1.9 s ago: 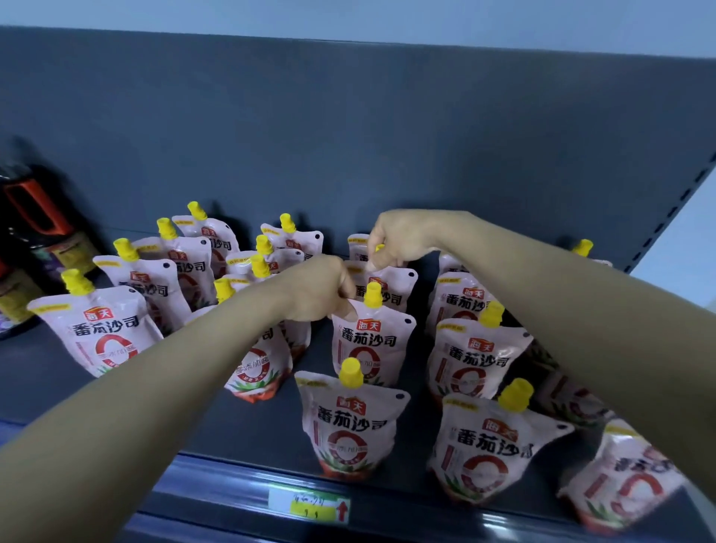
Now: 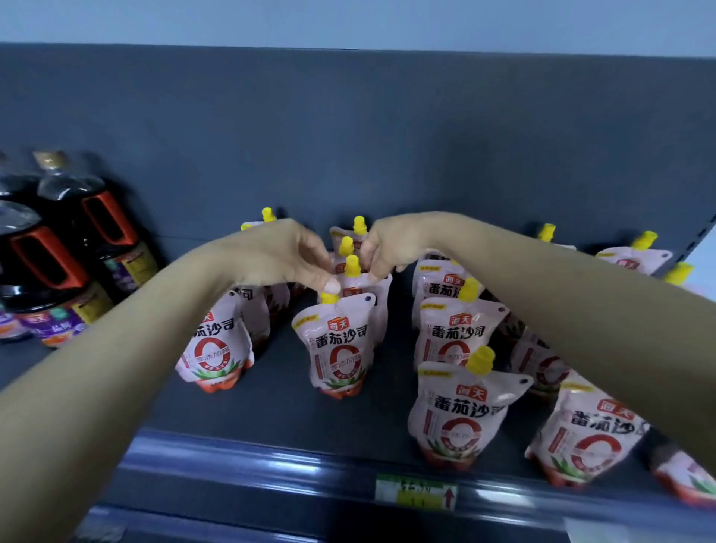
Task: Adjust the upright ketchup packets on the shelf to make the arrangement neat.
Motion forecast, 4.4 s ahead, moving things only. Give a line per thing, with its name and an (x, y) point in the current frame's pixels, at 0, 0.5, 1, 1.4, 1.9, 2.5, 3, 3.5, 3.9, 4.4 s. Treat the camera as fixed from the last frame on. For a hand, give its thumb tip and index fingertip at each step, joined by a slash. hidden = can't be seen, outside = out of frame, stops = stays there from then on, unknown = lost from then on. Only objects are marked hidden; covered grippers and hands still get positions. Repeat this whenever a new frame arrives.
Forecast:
pink ketchup pouch: (338, 345) (333, 371) (328, 396) (322, 401) stops
pink ketchup pouch: (367, 297) (355, 304) (343, 311) (340, 317) (335, 316) (347, 316) (347, 326) stops
pink ketchup pouch: (345, 260) (345, 260) (345, 260) (345, 260) (350, 265) (360, 270) (355, 273) (355, 276) (354, 278) (352, 285)

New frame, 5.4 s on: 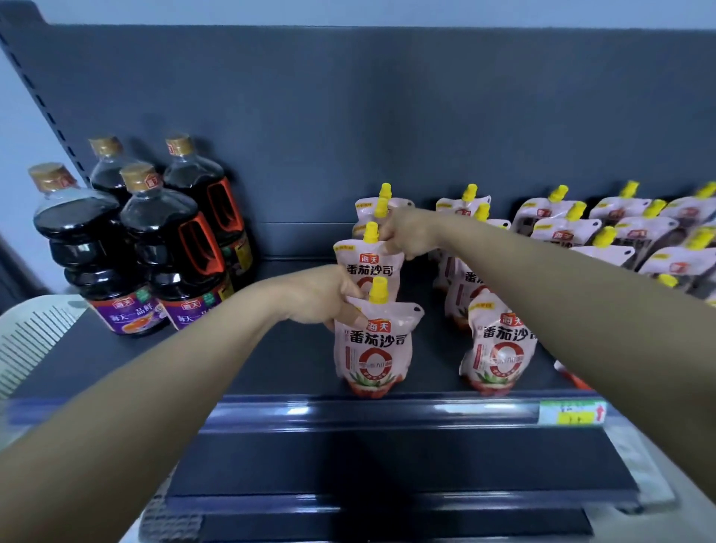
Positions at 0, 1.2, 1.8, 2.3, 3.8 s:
pink ketchup pouch: (383, 208) (383, 208) (383, 208) (382, 214) (366, 210)
left hand: (366, 324)/(372, 322) (355, 257)/(350, 260) (349, 227)/(345, 216) (353, 226)/(354, 231) (372, 308)/(379, 302)
right hand: (388, 246)/(385, 246) (374, 225)/(392, 214) (403, 188)/(396, 189) (376, 202)/(393, 196) (369, 249)/(378, 250)

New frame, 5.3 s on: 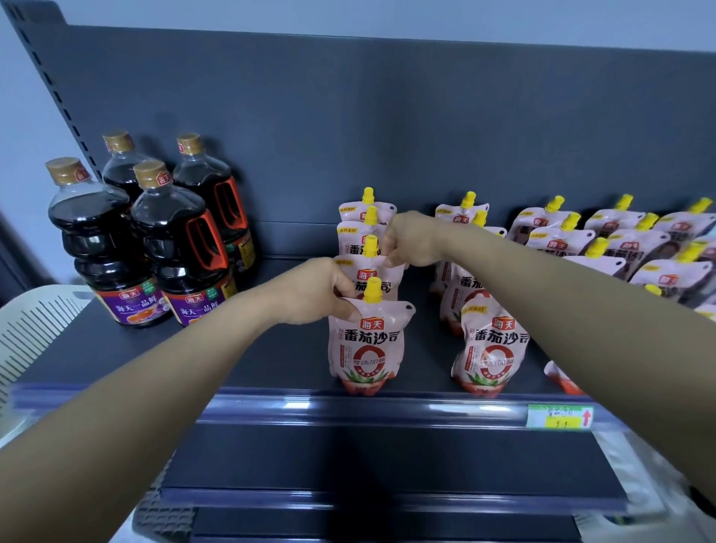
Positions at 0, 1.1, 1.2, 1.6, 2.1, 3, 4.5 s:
left hand: (360, 316)/(357, 316) (343, 261)/(349, 266) (350, 248)/(348, 258) (344, 229)/(346, 230) (332, 224)/(340, 229) (336, 204)/(341, 207) (347, 315)/(356, 311)
right hand: (384, 256)/(392, 260) (403, 262)/(404, 267) (418, 250)/(408, 260) (402, 231)/(407, 240) (397, 229)/(398, 235) (401, 204)/(394, 207) (408, 304)/(408, 310)

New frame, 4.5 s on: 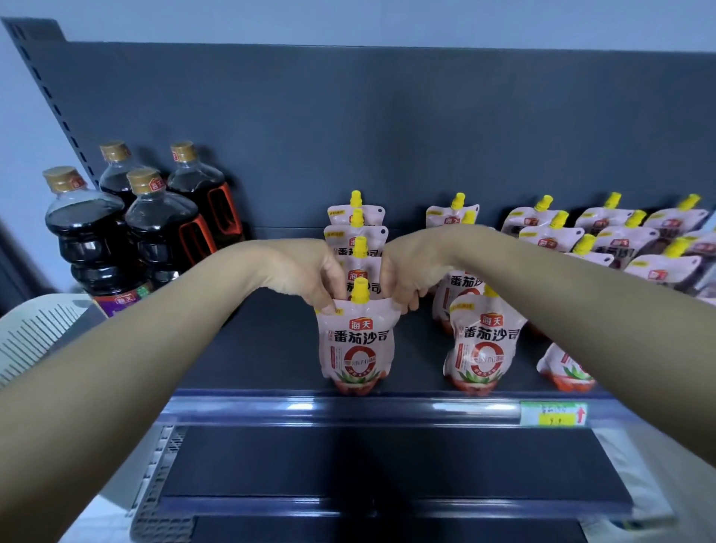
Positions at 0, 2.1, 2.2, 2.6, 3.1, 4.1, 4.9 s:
pink ketchup pouch: (358, 344) (426, 328) stops
pink ketchup pouch: (459, 293) (477, 273) (480, 273) (506, 280) stops
pink ketchup pouch: (568, 364) (568, 364) (568, 364) (568, 364) (584, 344) (582, 352) (582, 352)
pink ketchup pouch: (582, 260) (582, 260) (582, 260) (582, 260) (584, 275) (542, 295) (542, 295)
left hand: (336, 313)/(345, 310) (442, 256)/(438, 260) (444, 250)/(443, 250) (595, 261)/(581, 257) (594, 314)/(604, 315) (538, 233)/(534, 224) (504, 208)/(508, 205)

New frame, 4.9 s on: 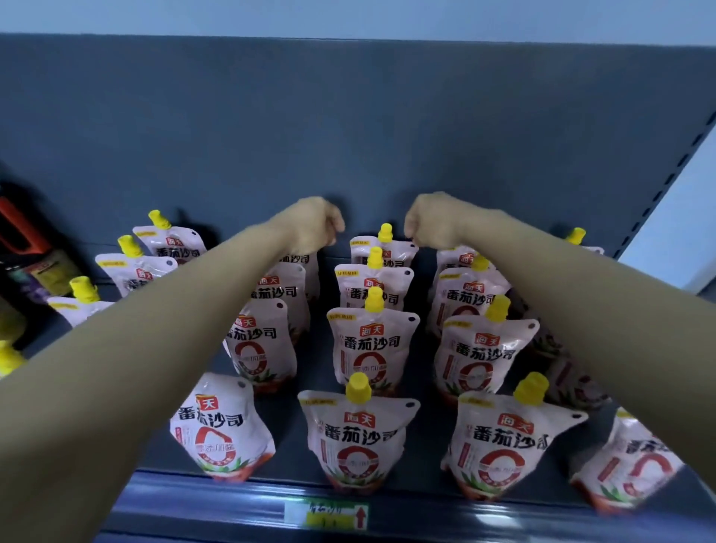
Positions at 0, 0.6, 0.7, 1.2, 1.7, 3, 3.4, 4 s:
pink ketchup pouch: (383, 251) (368, 251) stops
pink ketchup pouch: (503, 444) (503, 444) (503, 444) (503, 444) (503, 444) (483, 431) (476, 426) (475, 425)
pink ketchup pouch: (629, 465) (629, 465) (629, 465) (629, 465) (629, 465) (629, 465) (632, 447) (626, 440)
left hand: (328, 237)/(340, 233) (333, 238)/(341, 243) (330, 237)/(341, 242) (369, 216)/(379, 215) (447, 309)/(455, 299) (530, 418)/(535, 422) (534, 438)/(531, 428) (576, 422)/(566, 399)
right hand: (423, 233)/(417, 237) (415, 242)/(406, 249) (416, 241)/(408, 248) (438, 223)/(431, 225) (523, 323)/(512, 318) unknown

